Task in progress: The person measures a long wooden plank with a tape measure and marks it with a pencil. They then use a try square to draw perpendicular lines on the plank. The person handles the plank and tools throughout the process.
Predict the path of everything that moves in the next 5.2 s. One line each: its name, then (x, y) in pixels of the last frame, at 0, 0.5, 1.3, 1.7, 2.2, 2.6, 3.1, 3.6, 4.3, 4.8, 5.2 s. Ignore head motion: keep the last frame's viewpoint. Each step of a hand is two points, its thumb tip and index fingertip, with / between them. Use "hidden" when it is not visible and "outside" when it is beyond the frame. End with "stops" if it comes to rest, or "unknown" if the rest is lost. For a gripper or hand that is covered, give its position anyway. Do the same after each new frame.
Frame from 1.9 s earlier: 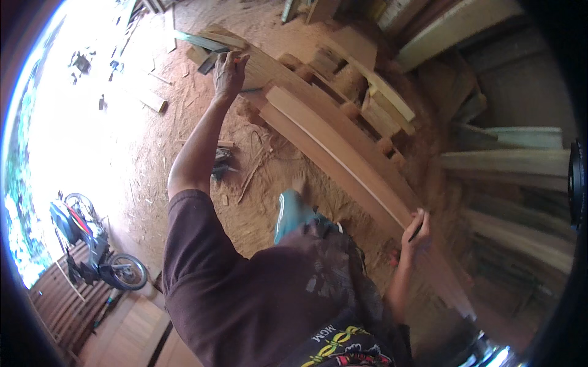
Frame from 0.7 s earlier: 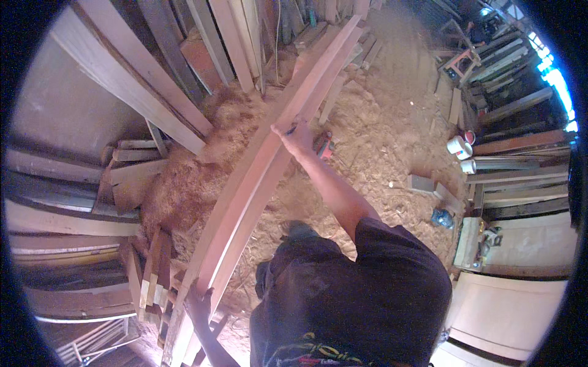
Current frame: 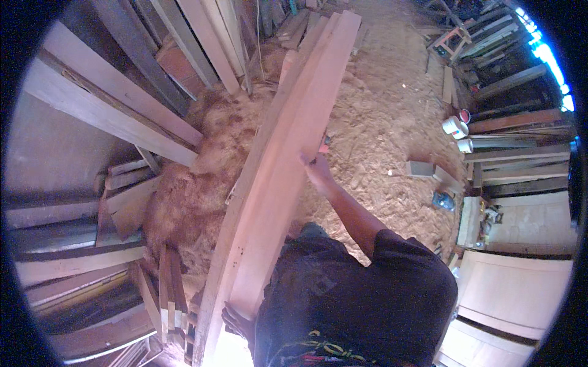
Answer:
long wooden plank: (280, 179) (277, 172) (260, 142) (269, 129) (282, 97) (298, 67) (315, 52) (319, 50) (322, 54) (319, 58) (298, 93)
black pencil: (311, 161) hidden hidden hidden hidden hidden (337, 26) (343, 34) (352, 38) (347, 39) (351, 56)
left hand: (258, 305)/(222, 302) (251, 305)/(218, 298) (234, 297)/(197, 287) (270, 196)/(234, 170) (298, 111)/(270, 85) (317, 78)/(291, 51) (315, 83)/(294, 51) (318, 89)/(295, 58) (318, 91)/(295, 59) (317, 90)/(294, 59) (318, 92)/(293, 70)
right hand: (297, 155)/(301, 150) (289, 150)/(295, 146) (292, 172)/(295, 164) (362, 192)/(364, 192) (384, 179)/(385, 182) (387, 127)/(390, 132) (334, 21)/(331, 26) (337, 30)/(333, 30) (342, 34)/(336, 31) (340, 38)/(336, 36) (358, 71)/(353, 70)

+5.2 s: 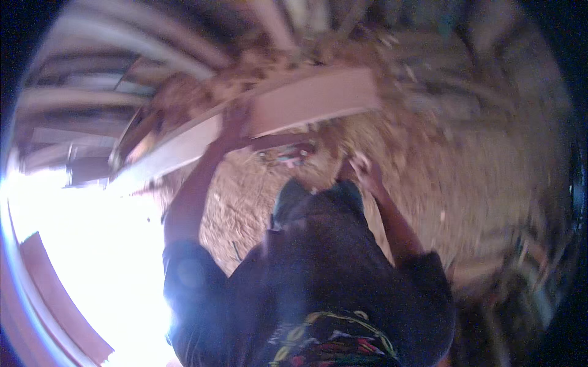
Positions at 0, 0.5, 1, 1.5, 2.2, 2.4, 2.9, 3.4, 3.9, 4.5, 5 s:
long wooden plank: (213, 130) (204, 100) (204, 100) (204, 100) (204, 100) (204, 100) (153, 153) (157, 151) (158, 150) (159, 158) (155, 160)
black pencil: (349, 141) (326, 163) (233, 196) (187, 196) (126, 169) (120, 170) (119, 174) (115, 180) (117, 181) (118, 185) (118, 186)
left hand: (256, 137)/(250, 101) (272, 188)/(263, 167) (235, 254)/(235, 254) (243, 236)/(246, 235) (158, 200)/(162, 197) (139, 199)/(143, 195) (121, 187)/(125, 187) (119, 191)/(122, 191) stops
right hand: (350, 160)/(355, 152) (310, 165)/(313, 156) (226, 204)/(227, 199) (184, 204)/(185, 202) (126, 175)/(127, 171) (119, 176)/(120, 170) (118, 181)/(120, 173) (116, 185)/(118, 180) (116, 182)/(118, 175) (117, 183)/(117, 178) (115, 186)/(116, 181)

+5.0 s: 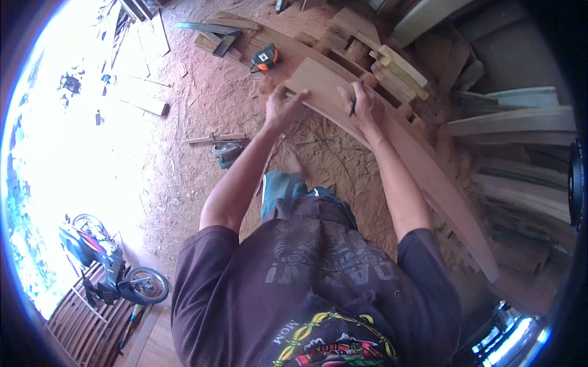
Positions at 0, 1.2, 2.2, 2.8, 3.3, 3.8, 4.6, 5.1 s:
long wooden plank: (404, 151) (425, 166) (402, 159) (402, 159) (402, 159) (458, 200) (458, 202) (470, 230)
black pencil: (353, 106) (374, 229) hidden hidden (392, 307) hidden hidden hidden
metal try square: (217, 33) hidden (208, 32) (324, 0) (431, 315) (419, 323) (454, 307) (491, 287)
left hand: (307, 93)/(296, 86) (298, 78)/(293, 78) (224, 45)/(217, 40) (302, 46)/(303, 41) (401, 282)/(402, 280) (466, 244)/(483, 233) (464, 241)/(483, 230) (463, 260)/(477, 252)
right hand: (341, 90)/(352, 89) (381, 219)/(382, 217) (354, 204)/(358, 202) (364, 215)/(366, 212) (408, 296)/(408, 284) (400, 303)/(396, 300) (442, 292)/(438, 291) (490, 276)/(485, 271)

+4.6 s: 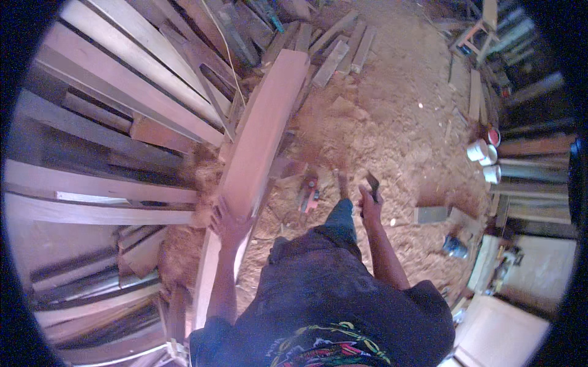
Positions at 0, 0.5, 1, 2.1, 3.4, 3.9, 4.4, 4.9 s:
long wooden plank: (236, 193) (243, 186) (244, 181) (241, 156) stops
black pencil: hidden hidden hidden (345, 138) (374, 125) (370, 127) (366, 120) (335, 85)
metal try square: (373, 185) (311, 59) (313, 68) (312, 97) (300, 81) stops
left hand: (251, 218)/(218, 197) (270, 224)/(236, 232) (290, 222)/(262, 237) (302, 106)/(298, 107) (293, 87)/(284, 83) stops
right hand: (362, 185)/(362, 191) (302, 60)/(304, 68) (295, 68)/(297, 73) (330, 134)/(328, 128) (365, 119)/(366, 119) (361, 121)/(362, 122) (355, 116)/(355, 113) (322, 79)/(319, 84)

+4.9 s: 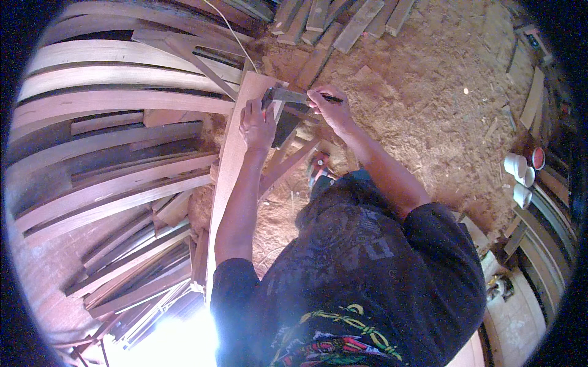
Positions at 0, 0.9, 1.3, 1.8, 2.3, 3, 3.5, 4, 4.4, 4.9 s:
black pencil: (329, 97) (316, 103) (312, 100) (305, 88) (312, 93) (371, 125) (372, 133) (370, 132) (337, 119) (314, 112)
metal try square: (285, 95) (281, 97) (279, 97) (276, 95) (280, 95) (275, 114) (279, 106) stops
left hand: (271, 106)/(261, 100) (272, 109)/(262, 105) (272, 109)/(262, 106) (272, 108)/(262, 106) (273, 108)/(261, 103) (264, 126)/(255, 118) (265, 116)/(258, 110) stops
right hand: (310, 92)/(310, 93) (303, 96)/(300, 98) (299, 95)/(297, 94) (293, 86)/(287, 85) (302, 89)/(299, 90) (360, 118)/(358, 119) (365, 128)/(361, 130) (360, 127)/(358, 126) (329, 115)/(325, 113) (303, 106)/(300, 105)

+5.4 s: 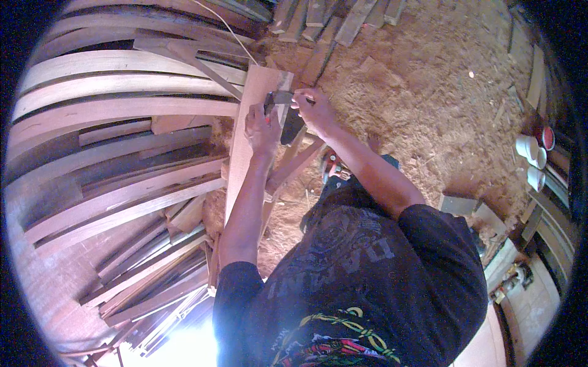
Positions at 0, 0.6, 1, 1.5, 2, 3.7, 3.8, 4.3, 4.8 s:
black pencil: (305, 98) (323, 99) (308, 94) hidden hidden (246, 112) stops
metal try square: (280, 97) (283, 98) (278, 98) (331, 172) (341, 167) (274, 127) stops
left hand: (275, 110)/(265, 104) (274, 111)/(264, 106) (276, 109)/(265, 106) (323, 180)/(315, 174) (333, 160)/(333, 159) (269, 83)/(274, 120) (269, 82)/(273, 120) (268, 87)/(269, 128) (264, 89)/(270, 128)
right hand: (293, 94)/(292, 94) (310, 94)/(308, 94) (302, 92)/(298, 90) (414, 137)/(412, 139) (338, 183)/(328, 166) (268, 109)/(256, 113) stops

